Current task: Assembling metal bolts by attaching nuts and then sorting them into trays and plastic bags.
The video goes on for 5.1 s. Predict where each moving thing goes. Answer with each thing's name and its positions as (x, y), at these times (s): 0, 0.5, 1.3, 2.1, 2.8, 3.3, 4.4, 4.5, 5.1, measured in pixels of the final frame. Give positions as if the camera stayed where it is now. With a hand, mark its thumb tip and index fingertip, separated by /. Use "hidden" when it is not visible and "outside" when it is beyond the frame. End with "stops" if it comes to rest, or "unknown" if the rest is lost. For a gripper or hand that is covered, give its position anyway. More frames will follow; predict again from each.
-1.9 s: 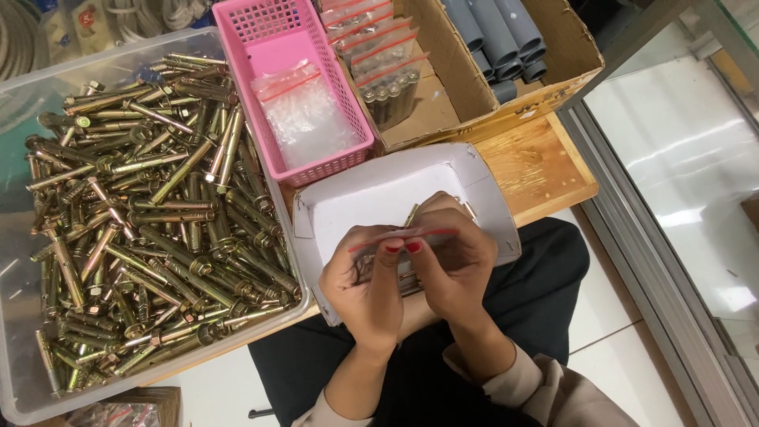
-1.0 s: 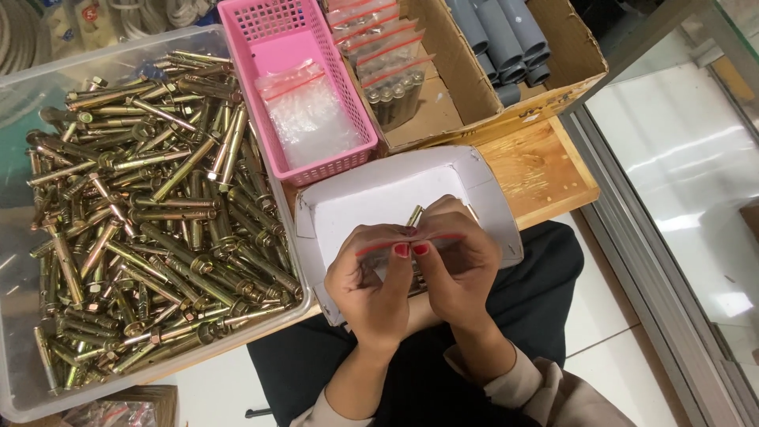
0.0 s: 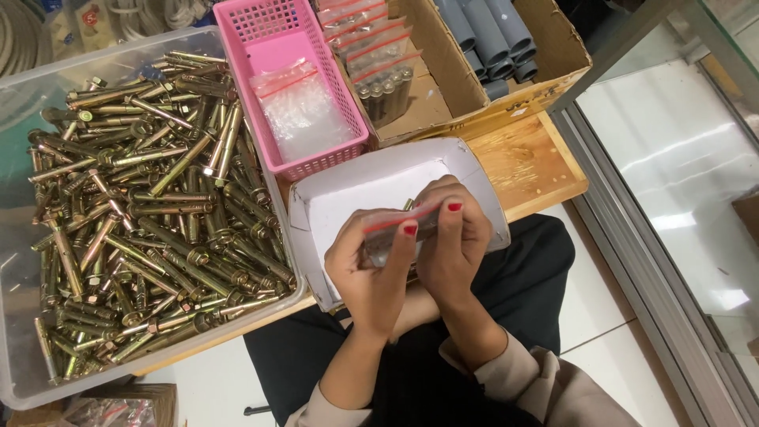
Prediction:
clear zip bag of bolts with red seal: (403, 238) (393, 230) (409, 77) (392, 92) stops
small pile of brass bolts, sleeves and nuts: hidden hidden (438, 236) (438, 236) (438, 236) (428, 249) (400, 239) stops
left hand: (413, 217)/(414, 221) (393, 211)/(393, 207) (385, 46)/(381, 37) (360, 65)/(362, 60) (368, 76)/outside unknown
right hand: (457, 197)/(415, 214) (414, 212)/(397, 205) (434, 51)/(426, 39) (424, 67)/(422, 66) (468, 92)/(456, 72) (447, 262)/(408, 200) (426, 259)/(431, 201) (428, 262)/(425, 208) (415, 214)/(395, 202)

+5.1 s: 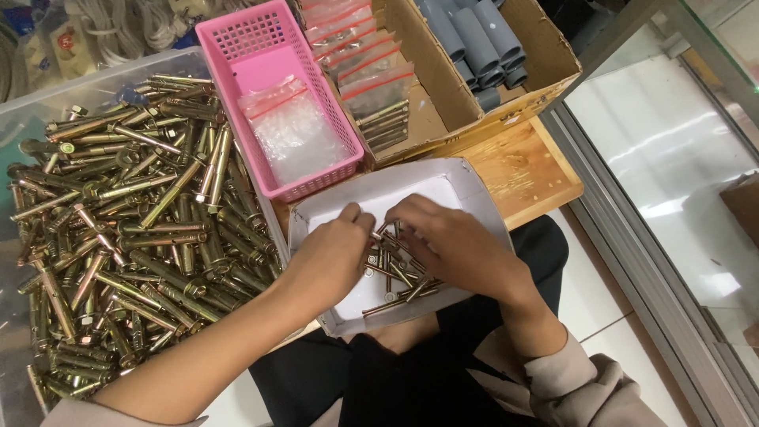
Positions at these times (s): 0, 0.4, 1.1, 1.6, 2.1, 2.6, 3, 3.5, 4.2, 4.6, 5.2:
small pile of brass bolts, sleeves and nuts: (395, 263) (395, 260) (392, 253) (386, 253) (384, 253) (386, 251) (377, 253) (391, 242) (387, 240) (392, 247) (385, 240)
left hand: (358, 246)/(365, 226) (376, 283)/(372, 227) (369, 247)/(379, 249) (359, 234)/(363, 224) (348, 237)/(355, 230) (351, 246)/(348, 229) (348, 246)/(342, 232) (368, 260)/(372, 271) (362, 290)/(368, 292) (364, 282)/(371, 271) (364, 288)/(357, 298)
right hand: (410, 235)/(389, 224) (417, 255)/(419, 249) (410, 206)/(413, 190) (395, 216)/(391, 213) (412, 219)/(394, 218) (422, 214)/(405, 213) (405, 243)/(368, 232) (435, 196)/(391, 185) (442, 247)/(416, 240) (445, 280)/(431, 280) (444, 251)/(411, 233)

